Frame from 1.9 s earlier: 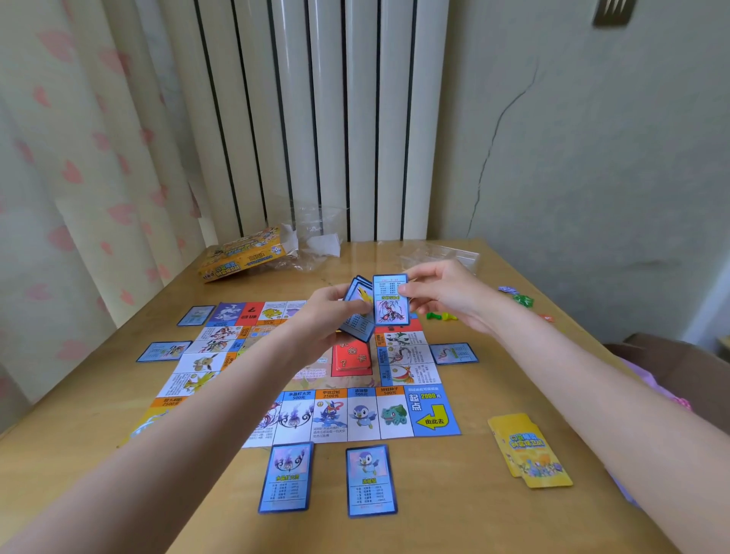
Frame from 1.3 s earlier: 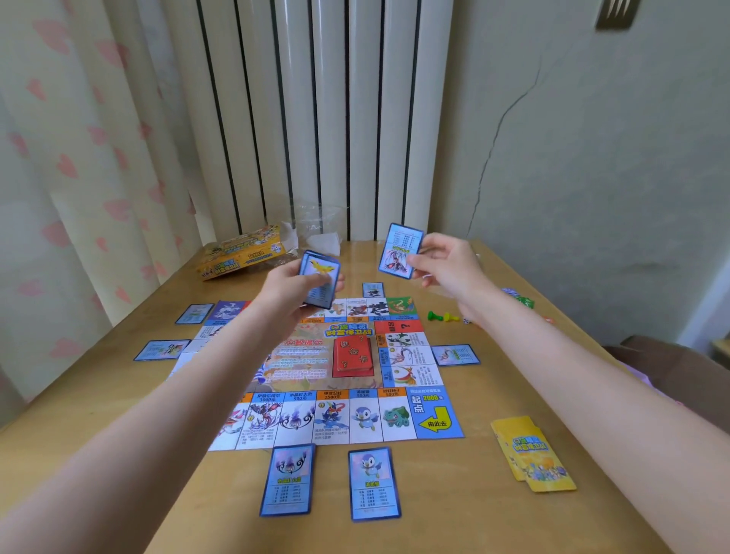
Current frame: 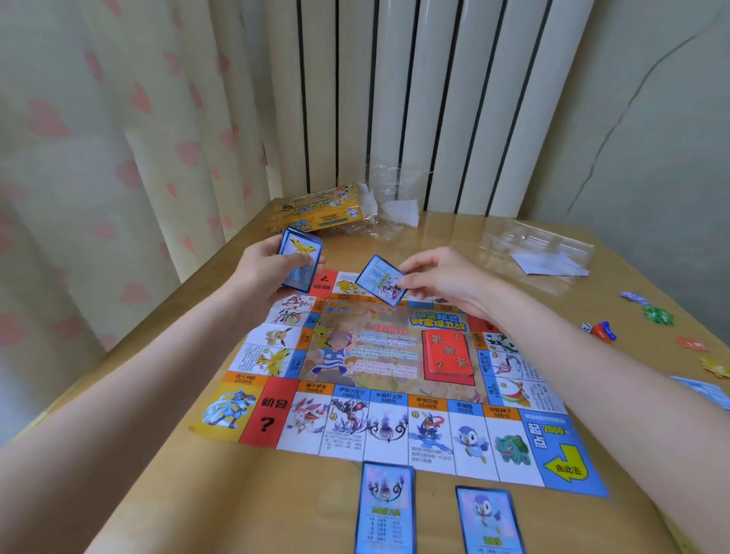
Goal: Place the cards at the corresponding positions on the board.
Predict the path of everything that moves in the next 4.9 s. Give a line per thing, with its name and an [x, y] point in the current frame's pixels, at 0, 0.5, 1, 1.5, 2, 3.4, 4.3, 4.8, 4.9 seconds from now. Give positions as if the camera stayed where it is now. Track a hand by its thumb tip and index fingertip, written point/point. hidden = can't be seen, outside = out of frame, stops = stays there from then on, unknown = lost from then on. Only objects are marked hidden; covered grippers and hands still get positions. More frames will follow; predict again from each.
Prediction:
blue card with dark red bird: [382, 280] [297, 263] [299, 287] [332, 467] [335, 493] stops
blue card with yellow bird: [299, 259] [200, 259] [237, 288] [262, 342] [286, 382] [207, 335] [192, 361] hidden hidden
stack of blue cards: [299, 259] [209, 257] [246, 282] [269, 331] [292, 369] [189, 305] [195, 318] [255, 315] [268, 313]
blue card with colorful creature: hidden hidden hidden hidden hidden [194, 300] [197, 316] [278, 312] [289, 310]
left hand: [305, 259]/[302, 242] [223, 255]/[222, 238] [263, 286]/[269, 269] [283, 338]/[295, 315] [307, 373]/[311, 356] [195, 319]/[195, 299] [197, 327]/[205, 314] [264, 312]/[286, 303] [277, 314]/[295, 303]
right hand: [395, 285]/[389, 278] [307, 256]/[298, 254] [317, 294]/[303, 282] [333, 439]/[320, 434] [318, 469]/[318, 447] [226, 346]/[239, 307] [218, 338]/[241, 333] [295, 303]/[296, 293] [307, 301]/[302, 289]

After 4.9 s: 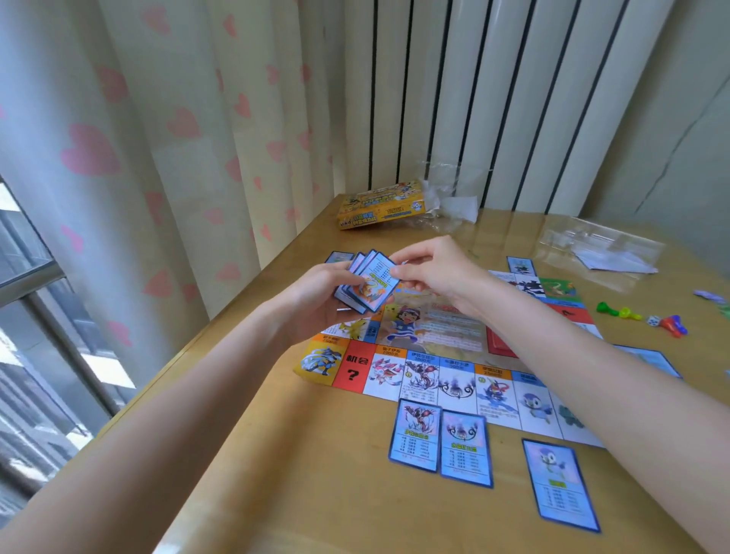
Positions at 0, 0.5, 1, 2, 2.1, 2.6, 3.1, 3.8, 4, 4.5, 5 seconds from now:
stack of blue cards: [358, 282] [396, 259] [475, 266] [484, 236] [481, 236] [441, 179] [413, 210] [494, 256] [487, 245] [465, 237] [490, 254]
blue card with colorful creature: [375, 281] [428, 258] [536, 275] [530, 251] [526, 250] [491, 225] [457, 214] [537, 247] [530, 237] [553, 226] [553, 264]
blue card with orange phoenix: hidden [403, 250] [484, 265] [489, 234] [486, 234] [447, 176] [420, 208] [499, 255] [493, 245] [469, 235] [493, 251]
left hand: [367, 283]/[380, 275] [412, 262]/[419, 253] [484, 267]/[489, 258] [487, 235]/[490, 228] [487, 234]/[488, 228] [447, 184]/[448, 172] [426, 211]/[422, 202] [516, 264]/[518, 255] [510, 251]/[510, 241] [473, 236]/[470, 230] [487, 244]/[491, 247]
right hand: [391, 274]/[385, 264] [447, 253]/[440, 230] [536, 262]/[531, 243] [531, 243]/[525, 226] [527, 242]/[520, 227] [492, 217]/[484, 206] [462, 210]/[458, 192] [535, 227]/[537, 225] [535, 233]/[538, 229] [564, 226]/[565, 209] [561, 261]/[551, 255]

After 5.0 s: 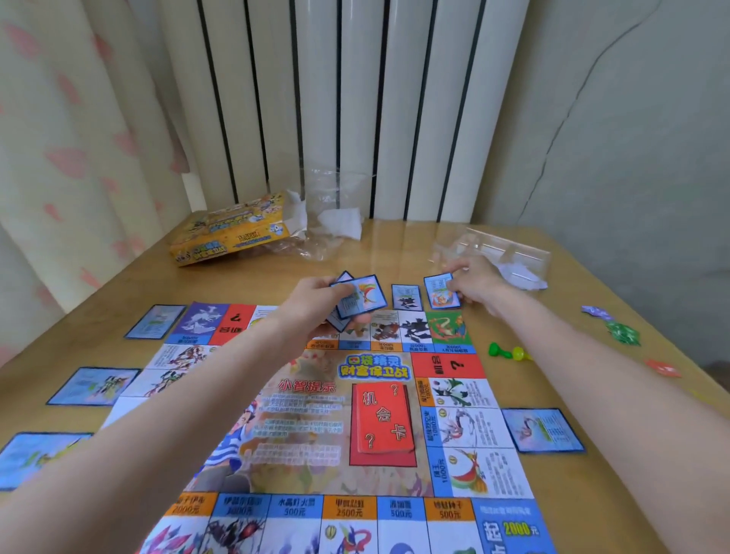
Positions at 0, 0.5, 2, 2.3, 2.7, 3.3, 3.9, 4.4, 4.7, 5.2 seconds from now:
blue card with orange phoenix: [359, 296] [368, 295] [579, 486] [560, 480] [546, 473] stops
blue card with orange dragon: hidden [343, 290] [470, 452] [467, 446] [458, 438] [458, 388] [378, 295] [353, 290] stops
left hand: [353, 286]/[359, 289] [357, 300]/[365, 287] [472, 441]/[457, 465] [471, 440]/[454, 459] [464, 418]/[485, 426] [442, 391]/[456, 403] [328, 295]/[340, 280] [319, 305]/[350, 297] [334, 291]/[353, 277] [545, 437]/[560, 420]
right hand: [450, 286]/[440, 279] [422, 259]/[416, 269] [547, 475]/[548, 460] [526, 472]/[529, 458] [507, 408]/[500, 411] [473, 357]/[478, 355] [377, 293]/[387, 270] [352, 290]/[362, 276] [368, 270]/[366, 275] [591, 478]/[568, 451]

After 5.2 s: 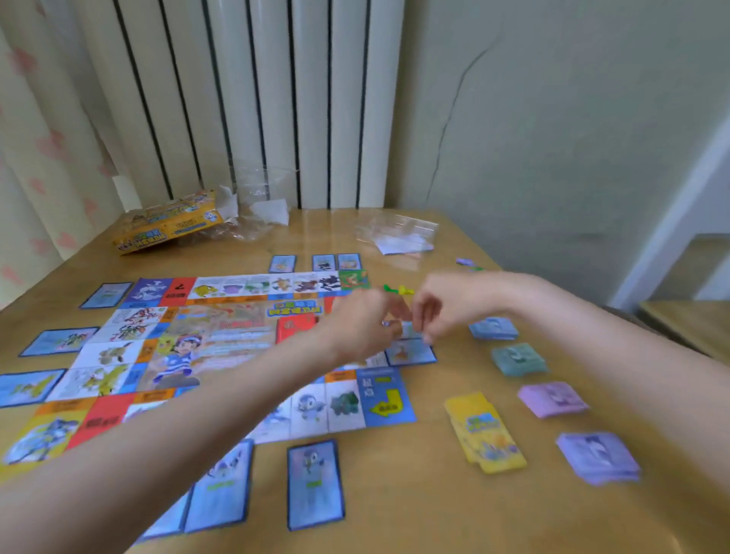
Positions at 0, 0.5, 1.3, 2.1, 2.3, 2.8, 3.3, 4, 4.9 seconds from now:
stack of yellow cards: [484, 432] [467, 420] [394, 323] [302, 280] [301, 281] [312, 290] [308, 285] [312, 397] [301, 353]
yellow Bulbasaur card: hidden hidden hidden [336, 293] [336, 302] [355, 296] [339, 331] [369, 461] [365, 467]
left hand: [394, 320]/[408, 313] [488, 438]/[459, 371] [411, 319]/[435, 337] [316, 292]/[325, 288] [322, 300]/[326, 294] [328, 303]/[329, 300] [320, 309]/[320, 306] [313, 446]/[312, 440] [308, 385]/[322, 381]
right hand: [424, 341]/[416, 333] [486, 463]/[447, 379] [403, 349]/[400, 323] [331, 316]/[324, 285] [344, 292]/[336, 273] [361, 297]/[349, 267] [348, 317]/[361, 316] [368, 480]/[354, 437] [321, 389]/[347, 391]

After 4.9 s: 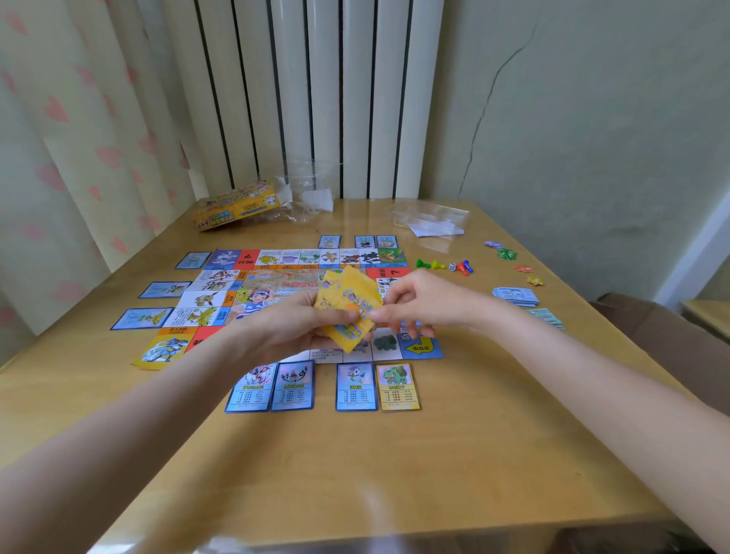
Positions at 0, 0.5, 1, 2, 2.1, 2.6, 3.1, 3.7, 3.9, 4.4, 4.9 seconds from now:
stack of yellow cards: [348, 305] [320, 281] [321, 259] [291, 237] [284, 213] [302, 204] [302, 220] [303, 226] [302, 226] [278, 219] [258, 203]
yellow card with red creature: hidden [358, 260] [344, 286] [320, 226] [314, 210] [340, 217] [344, 236] hidden hidden hidden hidden
yellow card with pale green creature: hidden hidden hidden hidden hidden hidden hidden hidden [302, 210] [288, 199] [273, 201]
left hand: [359, 313]/[369, 312] [325, 277]/[337, 286] [333, 278]/[340, 276] [305, 245]/[309, 243] [301, 225]/[301, 222] [303, 216]/[307, 214] [305, 227]/[308, 228] [311, 231]/[312, 229] [309, 225]/[317, 228] [288, 222]/[299, 225] [273, 217]/[271, 214]
right hand: [369, 317]/[388, 320] [372, 258]/[370, 260] [356, 268]/[354, 261] [341, 221]/[335, 200] [335, 215]/[327, 182] [349, 215]/[356, 218] [350, 242]/[361, 237] [321, 211]/[330, 224] [310, 227]/[318, 228] [312, 225]/[303, 220] [306, 222]/[296, 205]

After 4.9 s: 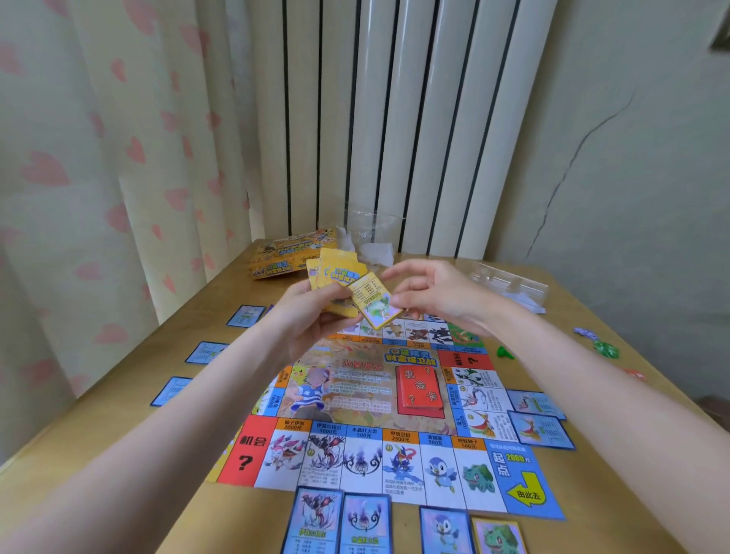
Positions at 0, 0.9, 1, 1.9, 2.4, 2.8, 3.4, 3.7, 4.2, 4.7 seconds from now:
stack of yellow cards: [336, 278] [363, 370] [367, 358] [320, 285] [333, 280] [334, 283] [338, 289] [343, 288] [335, 291] [335, 294]
yellow card with pale green creature: [375, 299] [478, 432] [486, 408] [386, 280] [366, 296] [369, 298] [369, 298] [369, 298] [369, 300] [373, 303]
left hand: [351, 295]/[351, 292] [377, 392]/[387, 389] [382, 381]/[387, 375] [331, 297]/[334, 294] [341, 292]/[343, 289] [342, 294]/[345, 290] [346, 300]/[349, 298] [352, 300]/[356, 297] [346, 301]/[346, 299] [349, 305]/[354, 304]
right hand: [389, 305]/[379, 283] [459, 359]/[454, 356] [467, 347]/[461, 342] [389, 291]/[391, 278] [364, 297]/[375, 296] [385, 312]/[389, 301] [393, 307]/[385, 299] [410, 312]/[410, 303] [373, 297]/[366, 297] [379, 285]/[369, 284]

